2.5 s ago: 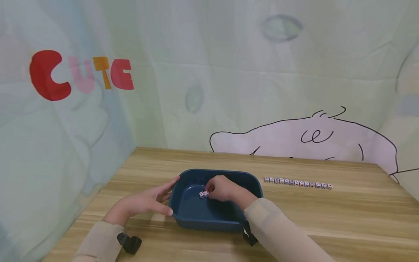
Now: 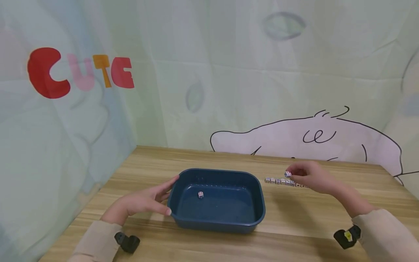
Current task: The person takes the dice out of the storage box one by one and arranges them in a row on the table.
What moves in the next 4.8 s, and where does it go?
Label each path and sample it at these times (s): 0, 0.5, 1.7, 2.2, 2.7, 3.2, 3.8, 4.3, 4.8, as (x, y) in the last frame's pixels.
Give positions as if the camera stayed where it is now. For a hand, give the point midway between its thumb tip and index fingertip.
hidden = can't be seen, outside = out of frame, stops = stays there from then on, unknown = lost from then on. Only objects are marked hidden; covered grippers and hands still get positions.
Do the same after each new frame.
small white die: (288, 174) (308, 174) (343, 184) (341, 187) stops
right hand: (277, 176) (297, 175) (333, 183) (333, 186) (330, 188) (332, 184) (308, 169) (278, 168) (250, 167)

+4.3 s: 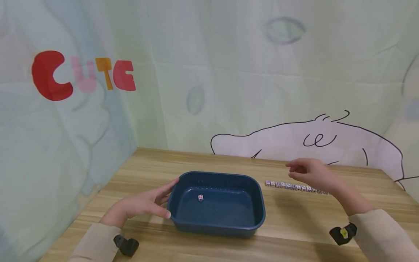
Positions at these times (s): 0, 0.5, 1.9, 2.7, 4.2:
right hand: (278, 171) (250, 170) (195, 190) (193, 192) (192, 198)

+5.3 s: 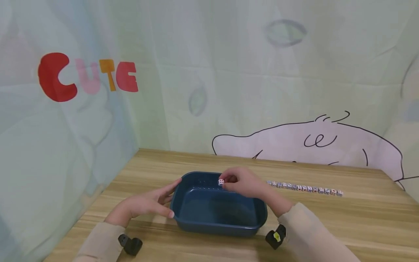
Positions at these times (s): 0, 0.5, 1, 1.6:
small white die: (221, 182) (255, 176) (296, 177) (329, 178)
right hand: (213, 183) (247, 178) (285, 178) (318, 179)

